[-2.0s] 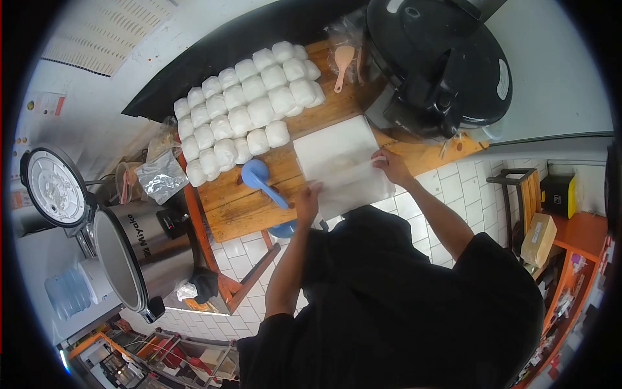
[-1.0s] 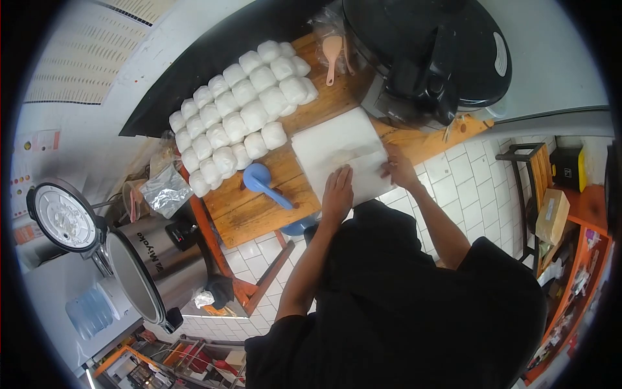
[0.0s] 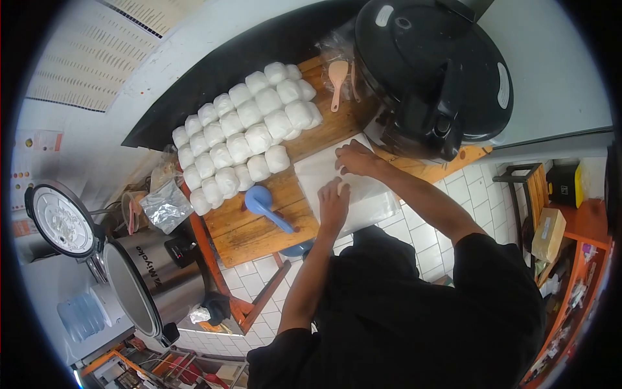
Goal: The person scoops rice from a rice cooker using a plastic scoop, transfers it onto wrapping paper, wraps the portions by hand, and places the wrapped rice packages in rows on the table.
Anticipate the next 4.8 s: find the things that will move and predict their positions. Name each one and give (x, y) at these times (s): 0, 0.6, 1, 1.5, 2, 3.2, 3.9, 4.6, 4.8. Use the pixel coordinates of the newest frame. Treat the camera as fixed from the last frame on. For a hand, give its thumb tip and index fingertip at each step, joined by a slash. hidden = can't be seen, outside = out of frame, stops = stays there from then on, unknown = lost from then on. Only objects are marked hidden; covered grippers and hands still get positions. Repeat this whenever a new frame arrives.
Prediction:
white paper rice wrapper: (350, 183) (352, 189) (353, 189) (350, 193) (347, 184) (353, 208) (324, 203) (261, 171) (252, 168)
left hand: (349, 196)/(349, 185) (352, 203)/(351, 199) (352, 206)/(356, 187) (333, 204)/(332, 194) (330, 189)/(327, 177) (356, 215)/(357, 201) (325, 219)/(300, 186) (305, 298)/(278, 287) (322, 320)/(304, 319)
right hand: (342, 163)/(341, 165) (383, 181)/(375, 176) (391, 177)/(390, 171) (370, 187)/(369, 182) (365, 173)/(366, 165) (362, 207)/(362, 214) (321, 194)/(307, 203) (250, 177)/(261, 166) (242, 170)/(253, 160)

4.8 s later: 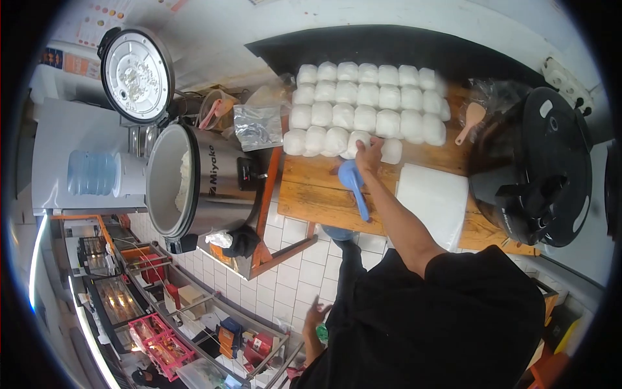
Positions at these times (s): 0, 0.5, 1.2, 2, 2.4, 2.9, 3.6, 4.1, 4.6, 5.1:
blue plastic rice scoop: (353, 183) (353, 183) (303, 195) (190, 165) (205, 196) (187, 210) (203, 209) (175, 210) (212, 184) (433, 225)
mound of cooked rice: hidden hidden hidden hidden hidden hidden hidden (197, 210) (239, 178) hidden
left hand: (332, 308)/(314, 298) (318, 308)/(315, 303) (198, 258)/(188, 260) (190, 248)/(177, 255) (191, 249)/(177, 254) (191, 248)/(176, 254) (192, 250)/(176, 254) (190, 249)/(174, 254) (187, 252)/(174, 256) (331, 213)/(325, 201)
right hand: (359, 141)/(372, 139) (369, 144)/(374, 139) (301, 209)/(303, 201) (183, 165)/(182, 159) (196, 190)/(200, 187) (178, 203)/(180, 197) (196, 199)/(200, 194) (169, 201)/(176, 197) (217, 194)/(222, 202) (436, 240)/(448, 225)

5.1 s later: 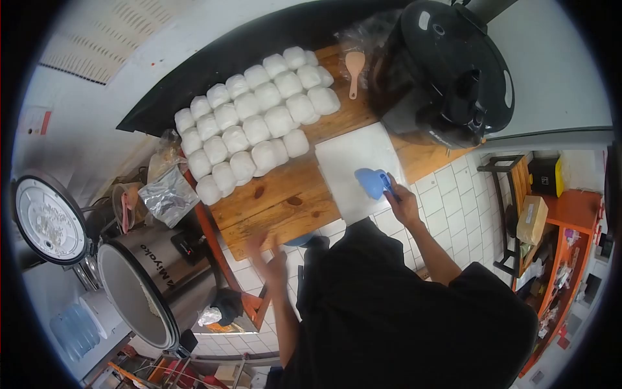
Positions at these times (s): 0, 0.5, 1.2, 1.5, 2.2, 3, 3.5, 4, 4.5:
blue plastic rice scoop: (374, 183) (367, 176) (380, 145) (301, 208) (273, 201) stops
left hand: (278, 238)/(265, 232) (362, 200)/(345, 168) (349, 207)/(334, 190) (350, 233)/(347, 228) (352, 199)/(350, 201) (357, 194)/(352, 191) (353, 209)/(357, 199) (348, 205)/(352, 195) (352, 212)/(357, 205)
right hand: (386, 194)/(388, 175) (373, 188)/(363, 169) (378, 163)/(382, 139) (311, 213)/(298, 200) (400, 183)/(400, 179) (393, 175)/(391, 173) (404, 184)/(394, 178) (405, 191)/(396, 181) (412, 179)/(406, 178)

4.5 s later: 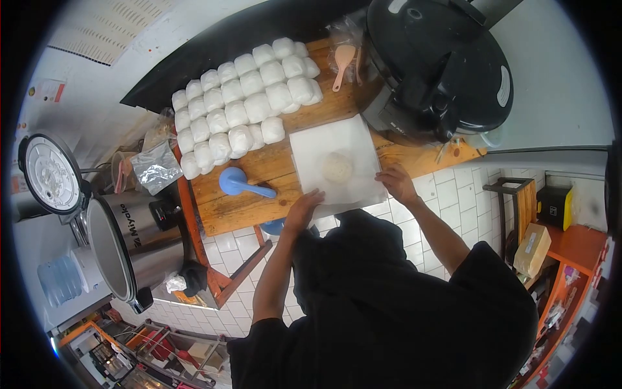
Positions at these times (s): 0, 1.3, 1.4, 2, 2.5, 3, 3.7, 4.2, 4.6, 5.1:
left hand: (316, 205)/(321, 198) (290, 184)/(285, 180) (305, 189)/(302, 181) (337, 193)/(344, 174) (338, 185)/(342, 170) (337, 173)/(341, 166) (338, 165)/(341, 147) (341, 177)/(340, 172) (344, 181)/(342, 174) (343, 185)/(348, 167)
right hand: (387, 181)/(379, 178) (374, 165)/(380, 161) (374, 165)/(379, 162) (378, 163)/(383, 150) (356, 142)/(345, 120) (355, 138)/(351, 130) (347, 155)/(345, 154) (374, 158)/(369, 148) (377, 159)/(377, 156) (360, 187)/(356, 174)

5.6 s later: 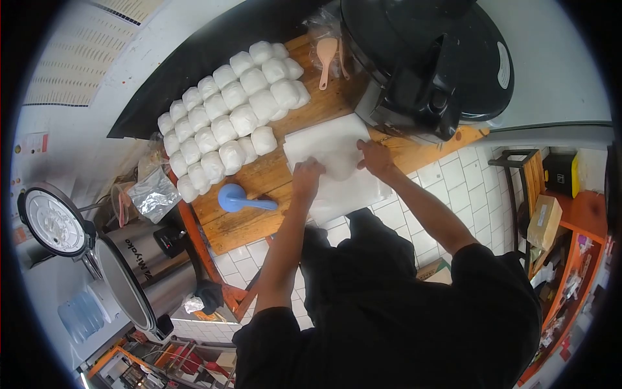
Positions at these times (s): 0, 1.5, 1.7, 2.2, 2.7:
white paper rice wrapper: (338, 165) (327, 175) (316, 174) (314, 203) (273, 173)
left hand: (318, 177)/(320, 167) (328, 184)/(327, 166) (313, 189)/(304, 166) (309, 213)/(315, 182) (281, 229)/(262, 214)
right hand: (359, 169)/(363, 160) (338, 174)/(335, 173) (324, 151)/(321, 148) (306, 203)/(294, 198) (275, 163)/(270, 158)

